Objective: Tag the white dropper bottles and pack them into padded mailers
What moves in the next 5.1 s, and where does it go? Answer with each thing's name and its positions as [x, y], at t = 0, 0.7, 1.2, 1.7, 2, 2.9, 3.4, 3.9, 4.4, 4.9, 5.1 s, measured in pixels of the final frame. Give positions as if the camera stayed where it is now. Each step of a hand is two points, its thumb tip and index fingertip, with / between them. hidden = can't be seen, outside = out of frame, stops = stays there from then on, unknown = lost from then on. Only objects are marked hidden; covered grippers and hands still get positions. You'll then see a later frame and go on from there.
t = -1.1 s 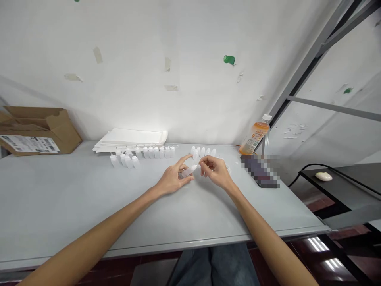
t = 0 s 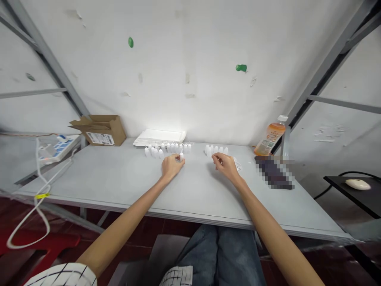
small white dropper bottle: [182, 157] [166, 154] stops
small white dropper bottle: [207, 149] [207, 149] [207, 149] [204, 148] [205, 152] [203, 160] [205, 161] [205, 161] stops
thin white plastic tag: hidden hidden hidden hidden hidden [245, 156] [249, 155] [251, 154] [246, 154] [227, 160] [222, 158]
left hand: [184, 159]/[182, 159] [167, 159]/[164, 164] [189, 163]/[188, 167] [212, 152]/[205, 149] [209, 154]/[207, 154] [206, 162]/[204, 162] [207, 163]/[205, 163] [207, 164]/[205, 163] [207, 164]/[206, 164] [207, 165]/[207, 164] [208, 166]/[209, 164]
right hand: [214, 157]/[213, 161] [214, 157]/[216, 166] [235, 150]/[232, 152] [246, 153]/[243, 155] [240, 159]/[239, 159] [244, 155]/[242, 155] [245, 152]/[243, 152] [248, 151]/[245, 151] [246, 150]/[245, 151] [226, 154]/[226, 156] [218, 158]/[218, 160]

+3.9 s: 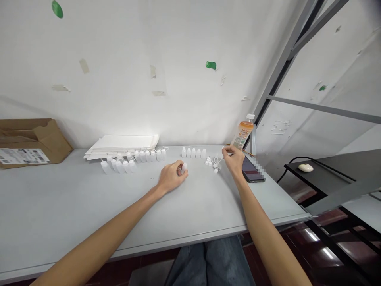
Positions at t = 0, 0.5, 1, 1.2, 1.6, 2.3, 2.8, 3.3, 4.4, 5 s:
thin white plastic tag: [228, 153] [224, 154] [207, 164] [200, 162] [198, 162] [193, 162] [191, 164] [192, 169] stops
left hand: [186, 171]/[184, 170] [186, 171]/[184, 170] [186, 171]/[186, 170] [187, 173]/[188, 169] [189, 174]/[190, 171] [189, 173]/[191, 165] [189, 170]/[189, 164] [190, 172]/[190, 167] stops
right hand: [224, 150]/[222, 151] [223, 150]/[222, 151] [204, 158]/[204, 159] [197, 164]/[197, 165] [193, 164]/[194, 166] [193, 164]/[192, 164] [191, 164]/[191, 166] [192, 169]/[192, 169] [192, 170]/[191, 172] [189, 171]/[189, 175]

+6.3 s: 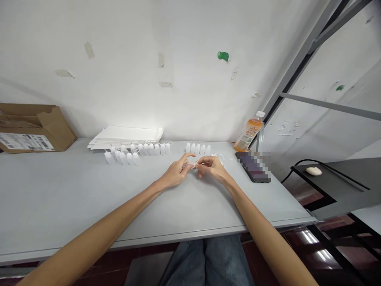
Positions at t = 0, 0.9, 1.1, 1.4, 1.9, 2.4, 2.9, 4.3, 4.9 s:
small white dropper bottle: [190, 165] [190, 164] [190, 164] [190, 165] [190, 165] [188, 162] [189, 163] [185, 160] [178, 157]
left hand: [193, 165]/[196, 158] [195, 165]/[195, 162] [194, 165]/[196, 161] [193, 166]/[195, 162] [190, 164]/[196, 163] [193, 164]/[193, 158] [193, 165]/[194, 160] [186, 160]/[191, 156] [185, 152]/[183, 158]
right hand: [194, 166]/[196, 169] [195, 164]/[199, 164] [195, 165]/[199, 164] [195, 165]/[198, 164] [195, 164]/[199, 163] [195, 162]/[194, 161] [195, 163]/[193, 163] [223, 154]/[224, 158] [218, 166]/[222, 170]

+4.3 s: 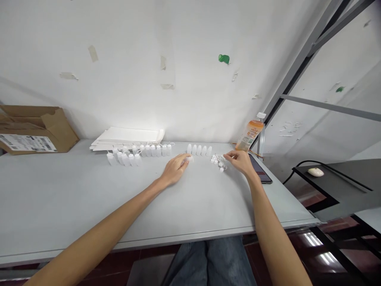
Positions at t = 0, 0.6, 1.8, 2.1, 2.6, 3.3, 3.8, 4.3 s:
small white dropper bottle: [187, 160] [180, 157] [193, 167] stops
small white bottle cap: [221, 169] [220, 170] [199, 164] [197, 166] stops
left hand: [188, 160]/[192, 157] [187, 153]/[185, 158] [198, 168]/[200, 168] [198, 168]/[200, 167] [199, 171]/[201, 170] stops
right hand: [224, 155]/[226, 159] [220, 167]/[224, 171] [199, 165]/[197, 165] [198, 163]/[200, 170] [197, 158]/[207, 172] [199, 158]/[204, 173] [199, 160]/[205, 174] [197, 163]/[205, 173]

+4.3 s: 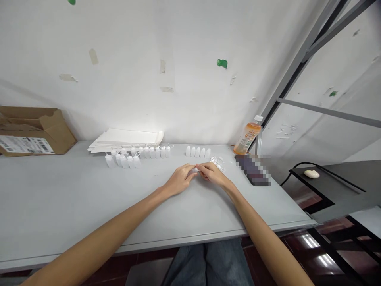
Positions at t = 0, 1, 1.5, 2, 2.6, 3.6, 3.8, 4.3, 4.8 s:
thin white plastic tag: hidden hidden hidden hidden [204, 174] [193, 166] [193, 166] [193, 167] [191, 171]
right hand: [196, 165]/[204, 175] [196, 164]/[201, 173] [196, 164]/[202, 175] [195, 164]/[202, 174] [197, 162]/[200, 171] [199, 164]/[195, 164] [198, 164]/[195, 165] [198, 166]/[194, 167] [196, 171]/[193, 173]

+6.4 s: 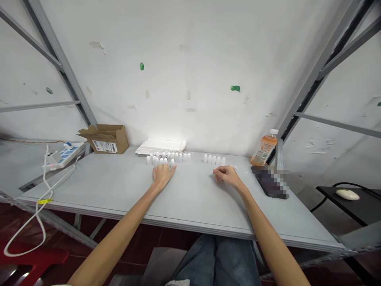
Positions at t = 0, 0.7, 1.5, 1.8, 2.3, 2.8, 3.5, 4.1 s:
small white dropper bottle: [223, 161] [223, 161] [215, 166] [208, 169] stops
thin white plastic tag: hidden hidden hidden hidden [236, 169] [238, 168] [218, 168] [213, 165]
left hand: [175, 166]/[169, 174] [203, 173]/[195, 176] [208, 169]/[206, 167] [208, 171]/[208, 169] [207, 172]/[208, 171] [208, 173]/[209, 172] [209, 172]/[210, 167] [209, 172]/[211, 170]
right hand: [213, 171]/[215, 176] [226, 163]/[225, 155] [220, 163]/[219, 162] [217, 164]/[215, 163] [238, 168]/[237, 169] [240, 166]/[237, 167] [218, 167]/[214, 169] [214, 168]/[211, 168]

